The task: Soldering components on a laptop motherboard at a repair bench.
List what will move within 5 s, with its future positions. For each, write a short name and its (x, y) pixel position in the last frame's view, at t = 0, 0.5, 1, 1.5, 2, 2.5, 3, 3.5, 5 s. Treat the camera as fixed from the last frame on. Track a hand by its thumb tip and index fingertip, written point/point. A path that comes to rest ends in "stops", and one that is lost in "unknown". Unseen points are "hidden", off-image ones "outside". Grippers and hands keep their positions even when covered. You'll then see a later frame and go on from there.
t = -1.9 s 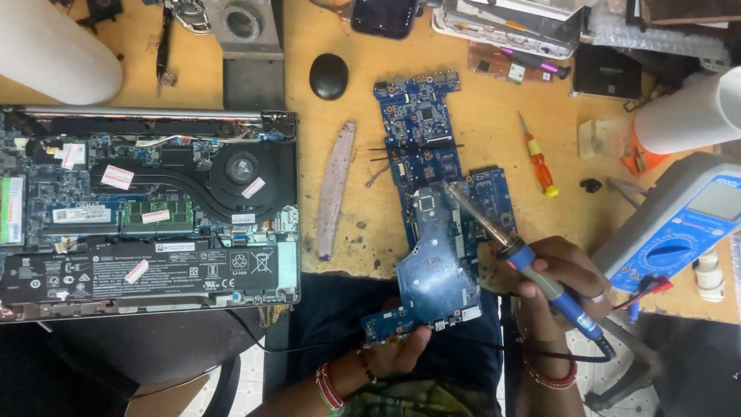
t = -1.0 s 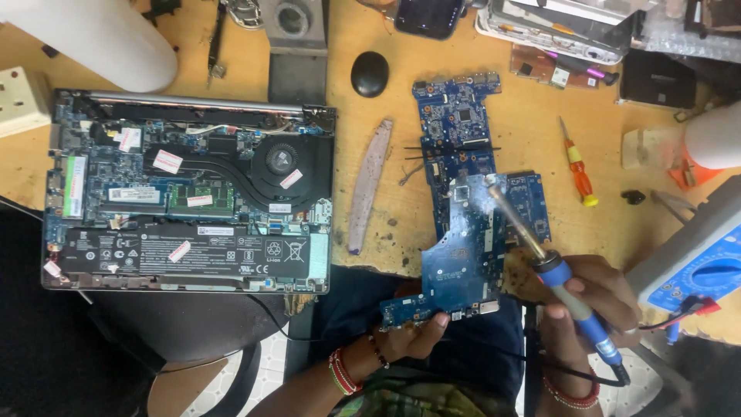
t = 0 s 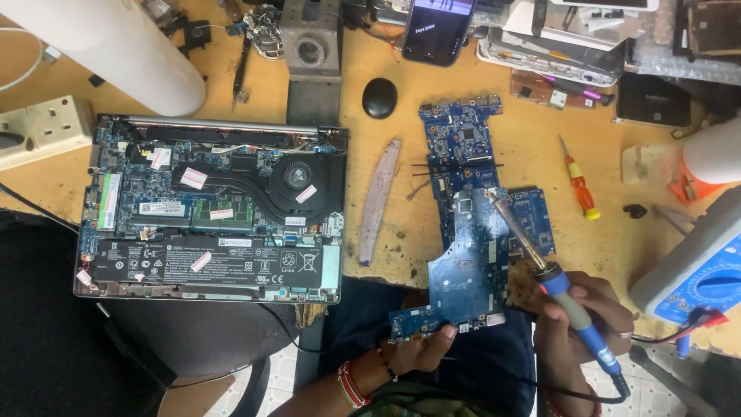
blue and grey soldering iron: (555, 284) (549, 290) (543, 291) (535, 291) (533, 291) (532, 289) (536, 289) (535, 288) (491, 310)
teal L-shaped laptop motherboard: (470, 269) (470, 269) (468, 269) (469, 268) (469, 269) (469, 268) (471, 269) (470, 268) (357, 287)
left hand: (446, 319)/(450, 326) (458, 329)/(449, 335) (451, 330)/(453, 327) (458, 328)/(448, 330) (452, 333)/(457, 330) (460, 327)/(438, 338) (452, 324)/(450, 329) (453, 330)/(451, 332) (376, 354)/(375, 357)
right hand: (552, 303)/(577, 297) (546, 307)/(570, 302) (544, 308)/(566, 300) (532, 315)/(559, 300) (529, 315)/(555, 299) (529, 314)/(555, 298) (530, 314)/(558, 298) (531, 314)/(557, 298) (488, 327)/(502, 325)

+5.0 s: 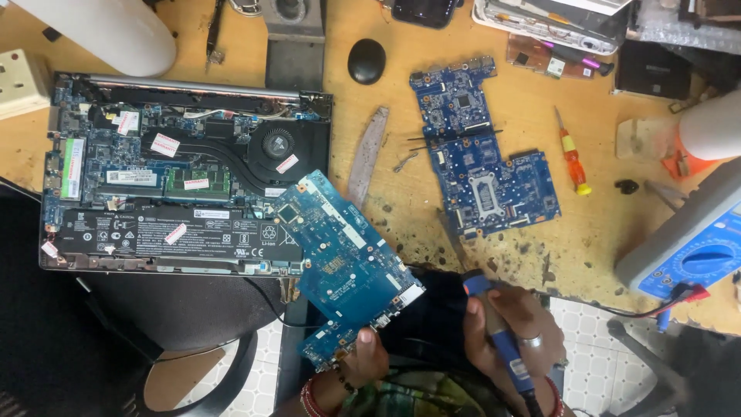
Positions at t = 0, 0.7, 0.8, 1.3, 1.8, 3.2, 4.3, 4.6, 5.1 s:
blue and grey soldering iron: (478, 286) (477, 271) (476, 271) (476, 269) (479, 269) (492, 255) (494, 256) (494, 256) (506, 243)
teal L-shaped laptop motherboard: (344, 264) (367, 260) (368, 260) (376, 260) (378, 262) (396, 262) stops
left hand: (363, 330)/(361, 333) (375, 329)/(369, 330) (375, 329)/(370, 330) (385, 323)/(375, 324) (385, 326)/(376, 328) (392, 324)/(381, 321) (393, 319)/(379, 316) (388, 320)/(378, 320) (398, 323)/(388, 291)
right hand: (474, 303)/(488, 301) (475, 291)/(494, 284) (474, 290)/(492, 283) (475, 286)/(491, 277) (480, 286)/(497, 280) (503, 265)/(516, 263) (504, 266)/(515, 263) (504, 266)/(516, 263) (512, 262)/(528, 252)

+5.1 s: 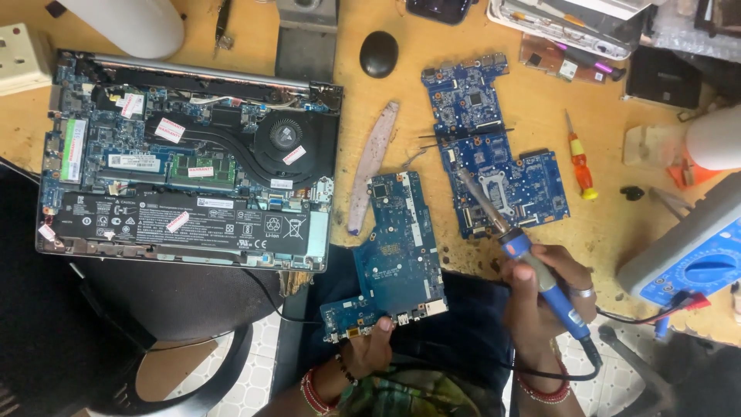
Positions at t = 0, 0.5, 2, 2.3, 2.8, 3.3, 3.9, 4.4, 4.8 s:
blue and grey soldering iron: (516, 246) (556, 175) (522, 162) (527, 188) (527, 193) (526, 201) (525, 202) (538, 198) (474, 191)
black tweezers: (468, 136) (468, 136) (472, 175) (470, 195) (473, 205) (469, 211) (469, 212) (467, 204) (422, 203)
left hand: (399, 321)/(391, 289) (398, 323)/(402, 306) (397, 327)/(395, 322) (398, 319)/(393, 301) (399, 318)/(386, 325) (399, 317)/(397, 309) (399, 319)/(393, 319) (397, 319)/(397, 319) (398, 319)/(394, 326)
right hand: (521, 264)/(538, 255) (507, 204)/(492, 183) (492, 203)/(491, 207) (484, 217)/(489, 222) (482, 229)/(486, 228) (498, 232)/(488, 247) (498, 234)/(489, 242) (484, 235)/(495, 238) (441, 222)/(443, 233)

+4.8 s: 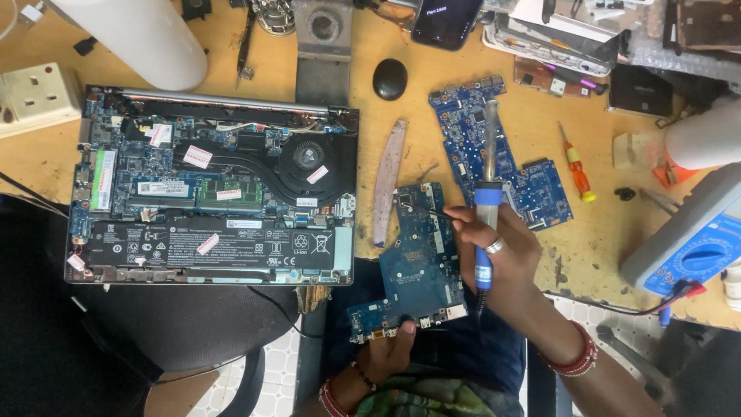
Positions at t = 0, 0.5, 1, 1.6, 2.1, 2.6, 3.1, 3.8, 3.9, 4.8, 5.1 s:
blue and grey soldering iron: (487, 197) (479, 196) (557, 186) (539, 207) (518, 238) (524, 231) (490, 250) (485, 249) stops
teal L-shaped laptop motherboard: (418, 264) (420, 265) (419, 263) (423, 267) (434, 269) (438, 266) stops
black tweezers: (438, 211) (428, 210) (507, 198) (513, 201) (517, 207) (515, 204) stops
left hand: (413, 327)/(409, 333) (416, 326)/(410, 337) (402, 325)/(400, 316) (408, 312)/(380, 291) (419, 336)/(426, 319) (431, 334)/(423, 325) (431, 324)/(426, 333) (433, 324)/(426, 308) (433, 315)/(425, 331) (433, 329)/(428, 332) (433, 329)/(427, 321)
right hand: (458, 227)/(463, 237) (449, 227)/(454, 236) (514, 224)/(522, 220) (513, 222)/(527, 217) (536, 250)/(515, 244) (545, 245)/(543, 234) (500, 276)/(506, 262) (496, 272)/(502, 259) stops

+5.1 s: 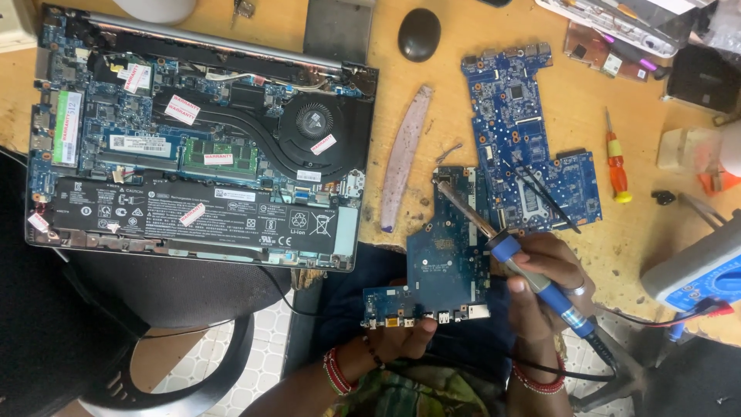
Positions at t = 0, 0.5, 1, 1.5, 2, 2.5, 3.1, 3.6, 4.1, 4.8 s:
left hand: (433, 319)/(429, 312) (432, 317)/(429, 324) (437, 305)/(427, 318) (435, 316)/(431, 295) (434, 310)/(433, 300) (428, 295)/(428, 319) (438, 316)/(429, 320) (434, 306)/(429, 324) (435, 318)/(428, 322) (437, 308)/(430, 321)

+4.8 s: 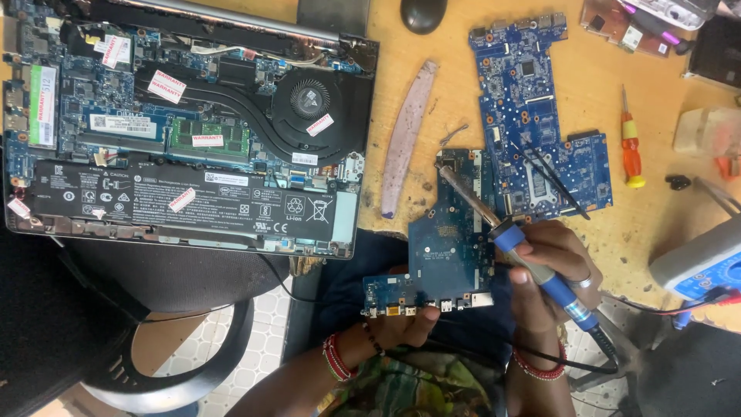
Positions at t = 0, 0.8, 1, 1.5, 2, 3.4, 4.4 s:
left hand: (437, 297)/(430, 311) (435, 294)/(429, 310) (429, 287)/(428, 307) (432, 299)/(428, 305) (428, 285)/(429, 308) (425, 277)/(429, 309) (435, 294)/(436, 299)

